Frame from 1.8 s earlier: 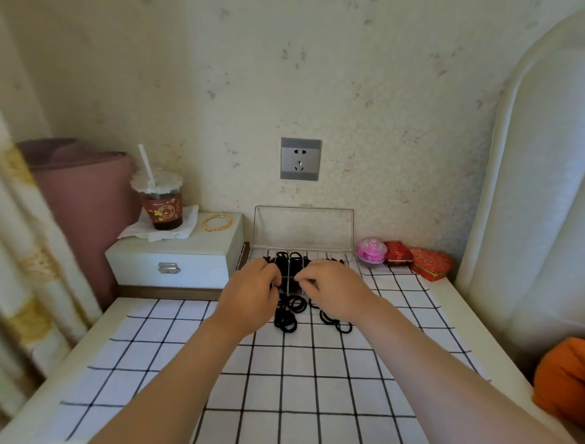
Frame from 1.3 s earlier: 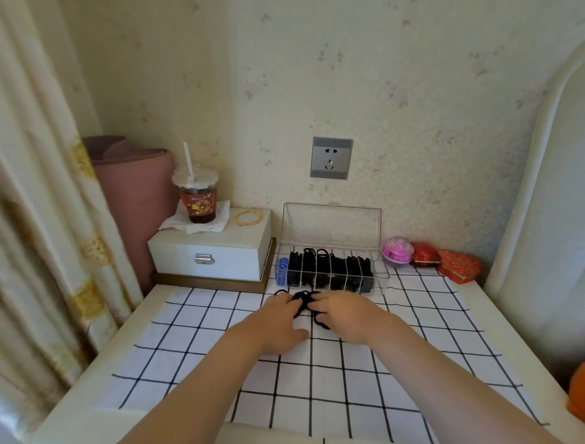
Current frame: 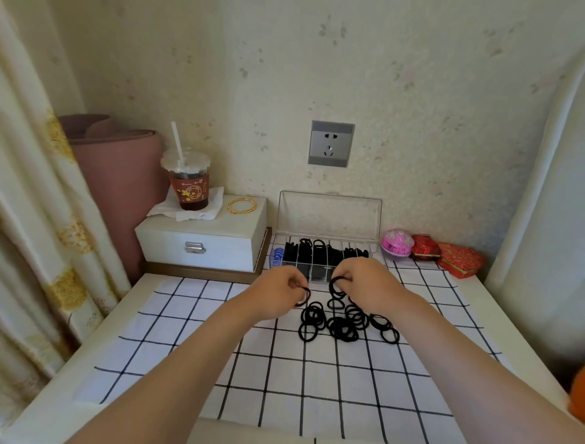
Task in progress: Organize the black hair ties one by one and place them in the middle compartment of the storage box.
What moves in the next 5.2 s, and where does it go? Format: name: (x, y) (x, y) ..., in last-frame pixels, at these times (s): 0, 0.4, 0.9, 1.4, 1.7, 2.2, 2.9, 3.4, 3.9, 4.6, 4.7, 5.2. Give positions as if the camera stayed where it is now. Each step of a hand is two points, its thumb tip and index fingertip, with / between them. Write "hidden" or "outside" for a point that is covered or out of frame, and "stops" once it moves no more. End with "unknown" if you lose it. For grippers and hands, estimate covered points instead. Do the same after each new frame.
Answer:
bunch of black hair ties: (324, 302) (326, 309) (319, 298) (323, 298) (325, 317) (316, 290) (319, 288) (337, 278) (369, 268) (379, 255) (377, 255) (375, 260)
left hand: (304, 290)/(309, 288) (308, 305)/(317, 295) (309, 298)/(308, 295) (303, 298)/(312, 297) (314, 306)/(316, 306) (305, 290)/(306, 287) (319, 285)/(327, 281) (337, 270)/(331, 265) (366, 254)/(373, 263) (361, 254)/(365, 239) (364, 256)/(370, 237) (369, 259)/(378, 245)
right hand: (338, 280)/(333, 285) (333, 294)/(325, 286) (329, 290)/(327, 287) (345, 290)/(327, 291) (347, 320)/(336, 317) (327, 284)/(318, 282) (321, 286)/(317, 280) (341, 275)/(335, 283) (365, 260)/(362, 266) (376, 251)/(373, 257) (374, 255)/(371, 259) (377, 263)/(368, 249)

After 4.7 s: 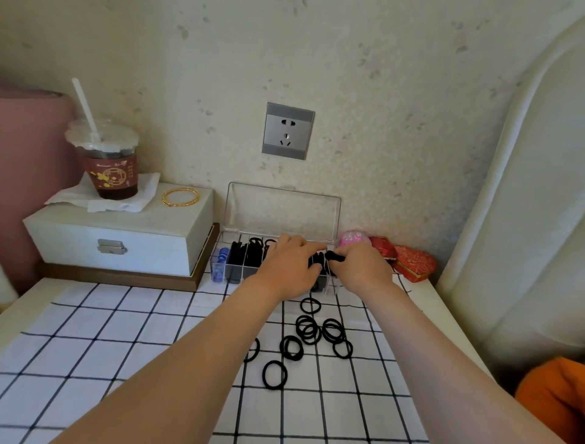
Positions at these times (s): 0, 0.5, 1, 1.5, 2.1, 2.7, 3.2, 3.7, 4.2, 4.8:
bunch of black hair ties: (334, 259) (331, 265) (326, 270) (324, 276) stops
bunch of black hair ties: (311, 335) (311, 335) (311, 335) (311, 335) (311, 332) (315, 315) (314, 343) (297, 323) (266, 336) (270, 351)
left hand: (320, 259)/(327, 238) (325, 264)/(335, 248) (325, 273)/(332, 253) (317, 278)/(327, 263) (314, 319)/(310, 301) (304, 307)/(304, 304) (301, 332)/(310, 326) (281, 315)/(286, 313) (242, 334)/(261, 326) (252, 323)/(264, 316)
right hand: (330, 258)/(328, 262) (333, 268)/(325, 252) (341, 263)/(331, 260) (346, 277)/(333, 267) (335, 325)/(326, 310) (334, 310)/(326, 297) (344, 343)/(333, 340) (315, 318)/(320, 330) (294, 325)/(301, 332) (288, 352)/(262, 356)

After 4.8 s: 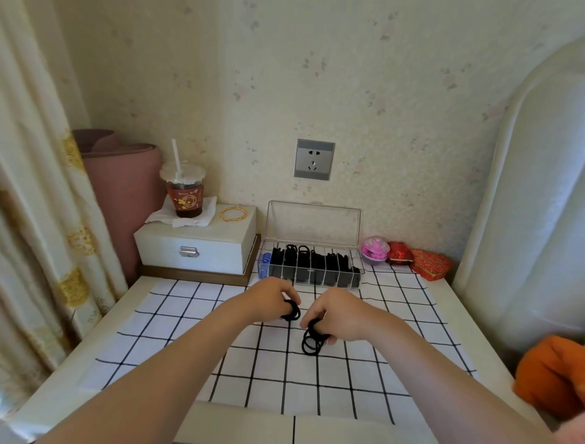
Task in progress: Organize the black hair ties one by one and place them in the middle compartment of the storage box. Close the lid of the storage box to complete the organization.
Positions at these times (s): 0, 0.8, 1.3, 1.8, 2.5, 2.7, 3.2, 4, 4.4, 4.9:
bunch of black hair ties: (306, 328) (308, 298) (316, 296) (326, 284) (362, 248) (357, 251) (350, 258) (350, 262) (348, 262) (344, 263)
left hand: (292, 306)/(301, 302) (305, 296)/(316, 291) (322, 285)/(330, 291) (328, 274)/(329, 269) (332, 257)/(339, 251) (336, 256)/(339, 244) (351, 258)/(358, 245) (352, 262)/(356, 252) (339, 252)/(341, 239) (328, 259)/(319, 242)
right hand: (320, 327)/(301, 329) (309, 294)/(304, 295) (322, 291)/(319, 289) (324, 280)/(321, 280) (360, 244)/(358, 245) (355, 247)/(354, 251) (356, 265)/(344, 260) (371, 255)/(357, 253) (356, 265)/(350, 265) (351, 255)/(350, 254)

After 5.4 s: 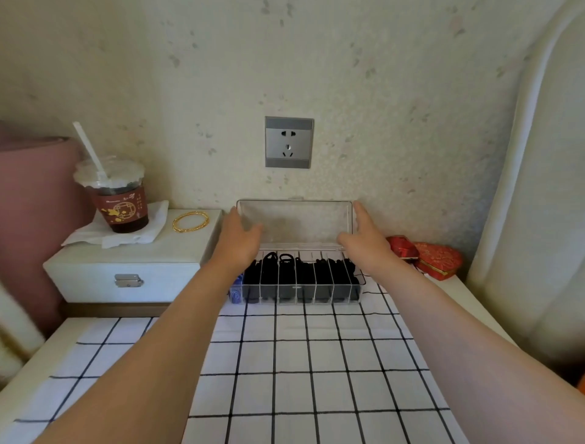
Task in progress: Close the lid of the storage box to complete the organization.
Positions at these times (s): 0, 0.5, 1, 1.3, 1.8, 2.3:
clear plastic storage box with hinged lid: (295, 260) (297, 270) (298, 275) (296, 276) (296, 269) (295, 254)
left hand: (262, 222)/(243, 205) (264, 232)/(258, 218) (269, 279)/(262, 257) (277, 288)/(276, 248) (256, 284)/(265, 254) (279, 261)/(268, 231)
right hand: (340, 237)/(353, 200) (349, 243)/(342, 226) (349, 282)/(336, 255) (340, 280)/(329, 248) (341, 279)/(330, 250) (330, 267)/(327, 235)

